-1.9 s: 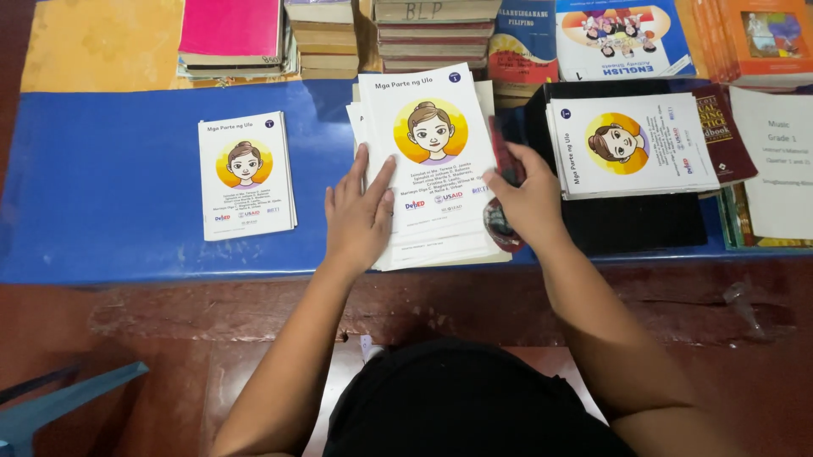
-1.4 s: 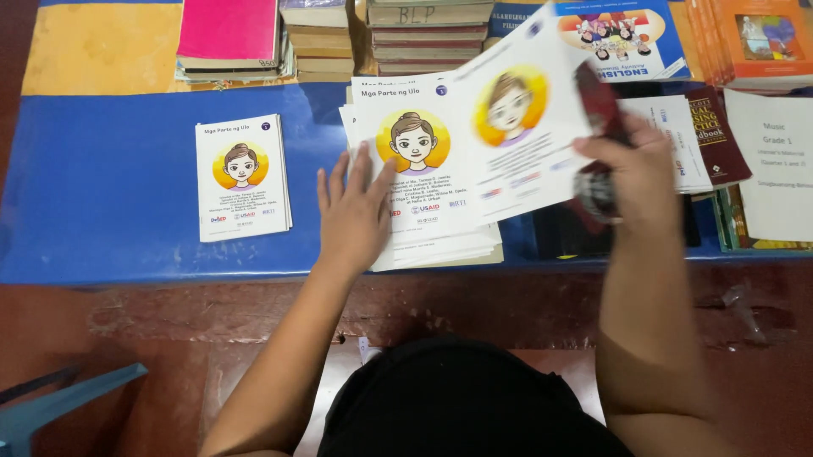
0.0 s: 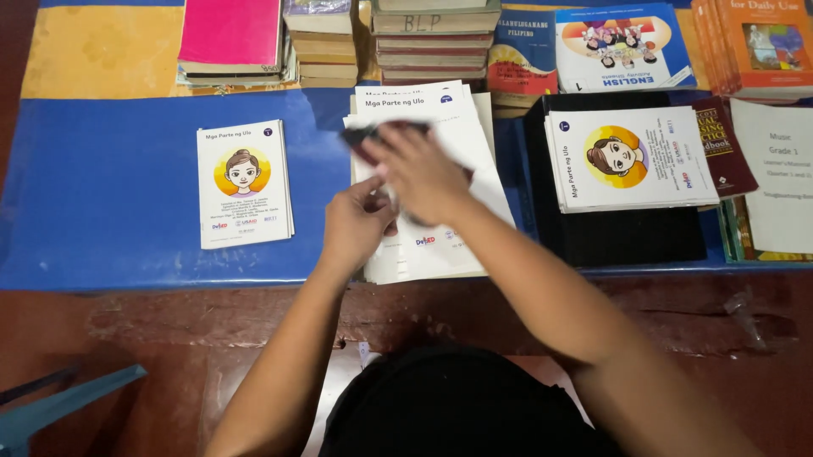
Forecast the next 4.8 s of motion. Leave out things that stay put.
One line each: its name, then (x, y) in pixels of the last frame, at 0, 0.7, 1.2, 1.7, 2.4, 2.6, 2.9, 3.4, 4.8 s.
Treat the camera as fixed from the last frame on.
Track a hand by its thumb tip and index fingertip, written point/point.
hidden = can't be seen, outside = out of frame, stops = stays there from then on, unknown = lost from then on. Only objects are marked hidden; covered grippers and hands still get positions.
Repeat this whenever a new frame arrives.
red and black plaid cloth: (404, 152) (454, 133) (434, 171) (438, 206) (453, 194) (455, 176) (406, 216) (469, 186) (318, 222)
white Mga Parte ng Ulo booklet: (429, 180) (436, 178) (444, 176) (441, 177) (432, 184) (429, 184) (435, 193) (443, 129) (269, 197)
left hand: (392, 210)/(383, 183) (392, 205)/(386, 179) (389, 205)/(386, 177) (387, 203)/(382, 176) (382, 203)/(375, 179) (381, 205)/(374, 181) (388, 215)/(389, 191) (400, 211)/(390, 179) (240, 243)/(220, 213)
right hand: (378, 168)/(362, 140) (446, 141)/(446, 108) (416, 191)/(410, 152) (413, 223)/(409, 184) (443, 214)/(432, 174) (446, 184)/(440, 150) (391, 228)/(395, 187) (459, 203)/(469, 152) (312, 223)/(320, 201)

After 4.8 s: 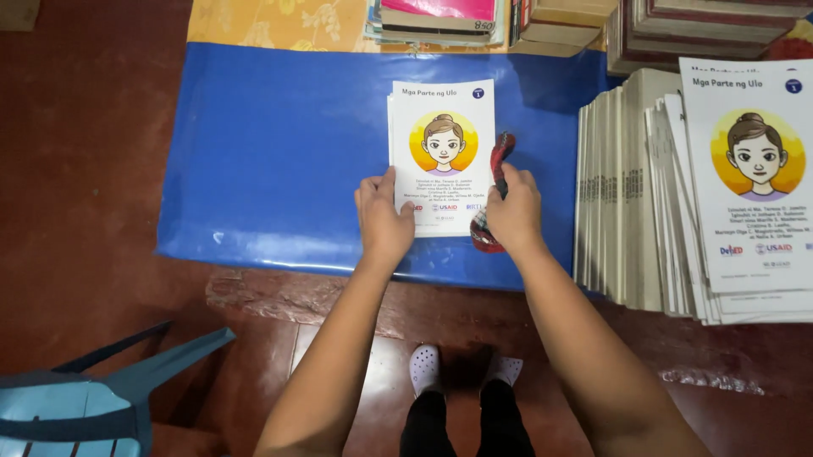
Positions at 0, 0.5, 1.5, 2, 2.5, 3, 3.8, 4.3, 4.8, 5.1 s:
red and black plaid cloth: (495, 193) (493, 192) outside (752, 137) (731, 76) (733, 122) (721, 158) (712, 156) (750, 158) (736, 182)
white Mga Parte ng Ulo booklet: (443, 159) (443, 162) (512, 145) stops
left hand: (410, 208)/(393, 172) (412, 212)/(393, 178) (705, 252)/(712, 191) (690, 236)/(663, 177) (676, 239)/(649, 180) (674, 238)/(647, 181) (678, 238)/(655, 178) (676, 235)/(657, 175) (680, 169)/(685, 129) (669, 140)/(677, 96)
right hand: (491, 194)/(500, 169) (494, 193)/(496, 162) outside (743, 152)/(740, 107) (708, 96)/(709, 51) (704, 146)/(698, 102) (693, 188)/(685, 137) (683, 178)/(679, 129) (719, 175)/(725, 129) (717, 212)/(710, 166)

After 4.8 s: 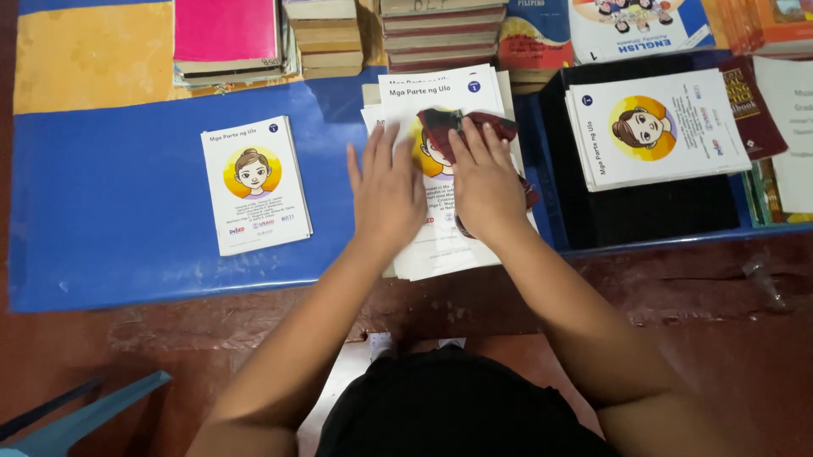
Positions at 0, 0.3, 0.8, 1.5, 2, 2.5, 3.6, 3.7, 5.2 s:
red and black plaid cloth: (475, 152) (467, 173) (450, 180) (460, 120) (479, 160) (468, 161) (513, 122) (559, 95) (476, 84)
white Mga Parte ng Ulo booklet: (448, 159) (448, 159) (448, 159) (448, 159) (441, 151) (433, 159) (493, 118) (505, 129) (442, 156)
left hand: (414, 172)/(413, 141) (405, 150)/(406, 116) (393, 148)/(384, 107) (397, 146)/(380, 117) (425, 158)/(381, 138) (407, 158)/(370, 139) (414, 154)/(404, 130) (412, 148)/(401, 129) (394, 188)/(383, 158)
right hand: (457, 169)/(453, 133) (460, 199)/(447, 164) (429, 205)/(418, 168) (453, 144)/(439, 107) (480, 179)/(466, 142) (478, 164)/(459, 136) (489, 154)/(501, 89) (531, 134)/(551, 64) (468, 99)/(474, 64)

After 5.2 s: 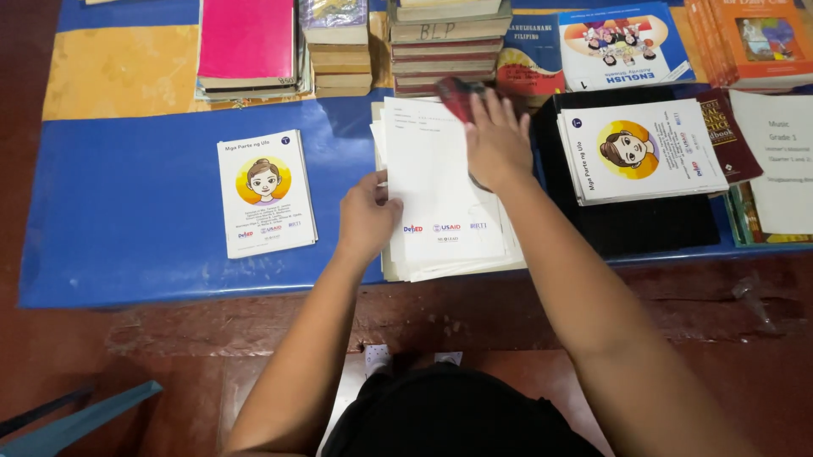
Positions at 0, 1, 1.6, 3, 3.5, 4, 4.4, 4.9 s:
red and black plaid cloth: (476, 114) (459, 223) (484, 180) (486, 181) (486, 181) (486, 181) (486, 181) (483, 167)
white Mga Parte ng Ulo booklet: (443, 175) (442, 180) (432, 164) (270, 191) (284, 203) (290, 204) (269, 196) (269, 196)
left hand: (397, 205)/(387, 177) (395, 199)/(395, 181) (417, 163)/(416, 143) (251, 238)/(216, 207) (277, 254)/(252, 220) (286, 259)/(260, 228) (306, 245)/(277, 209) (436, 237)/(414, 195)
right hand: (469, 127)/(475, 97) (459, 240)/(436, 214) (469, 153)/(463, 136) (302, 224)/(309, 184) (316, 231)/(317, 201) (321, 234)/(322, 202) (339, 243)/(328, 193) (461, 195)/(461, 159)

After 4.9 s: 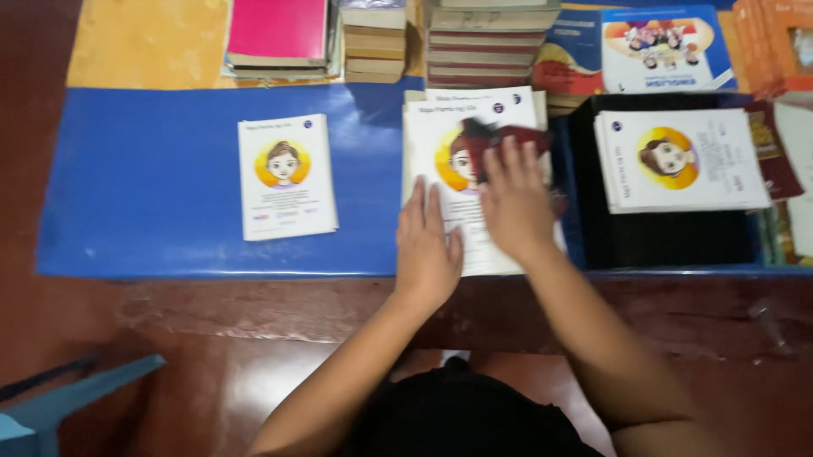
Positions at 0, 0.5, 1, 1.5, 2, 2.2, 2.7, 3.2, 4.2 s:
red and black plaid cloth: (511, 163) (511, 114) (510, 114) (515, 141) (482, 139) (502, 129) (468, 218) (464, 167) (518, 172)
white Mga Parte ng Ulo booklet: (473, 178) (473, 178) (473, 178) (473, 178) (473, 178) (473, 178) (473, 178) (473, 178) (502, 152)
left hand: (456, 233)/(437, 188) (455, 231)/(437, 188) (457, 231)/(435, 188) (455, 226)/(435, 182) (453, 244)/(426, 186) (462, 255)/(431, 185) (425, 191)/(427, 169) (445, 224)/(423, 174) (499, 225)/(498, 187)
right hand: (484, 190)/(487, 153) (491, 140)/(494, 105) (491, 142)/(495, 108) (498, 167)/(499, 132) (473, 167)/(461, 133) (483, 156)/(481, 122) (450, 247)/(426, 233) (455, 198)/(432, 171) (484, 170)/(495, 128)

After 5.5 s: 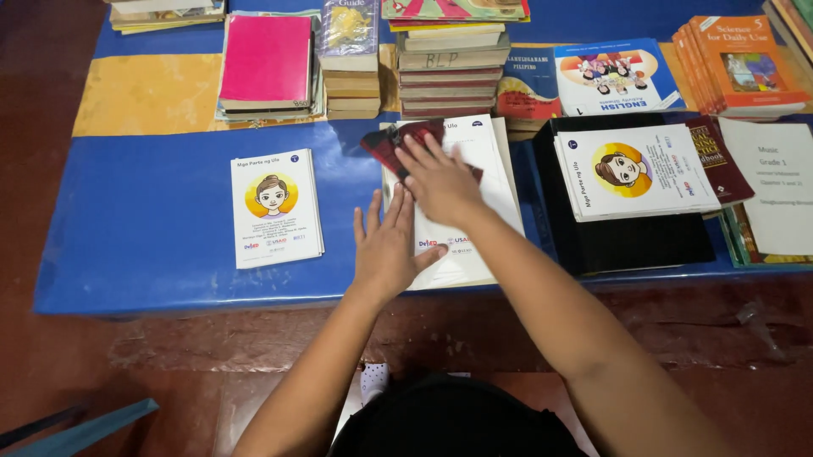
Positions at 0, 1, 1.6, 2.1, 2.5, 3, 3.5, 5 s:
red and black plaid cloth: (417, 150) (443, 212) (443, 185) (457, 194) (536, 178) (524, 181) (507, 208) (533, 196)
white Mga Parte ng Ulo booklet: (451, 190) (451, 190) (451, 190) (451, 190) (458, 190) (466, 186) (484, 119) (290, 204)
left hand: (444, 254)/(407, 194) (415, 219)/(408, 192) (424, 230)/(415, 198) (434, 239)/(415, 197) (502, 225)/(466, 192) (529, 224)/(491, 196) (437, 166)/(426, 131) (270, 255)/(249, 223)
right hand: (409, 181)/(399, 153) (421, 247)/(417, 215) (430, 219)/(425, 185) (455, 221)/(440, 194) (551, 185)/(545, 159) (543, 184)/(534, 161) (495, 169)/(488, 150) (324, 246)/(329, 213)

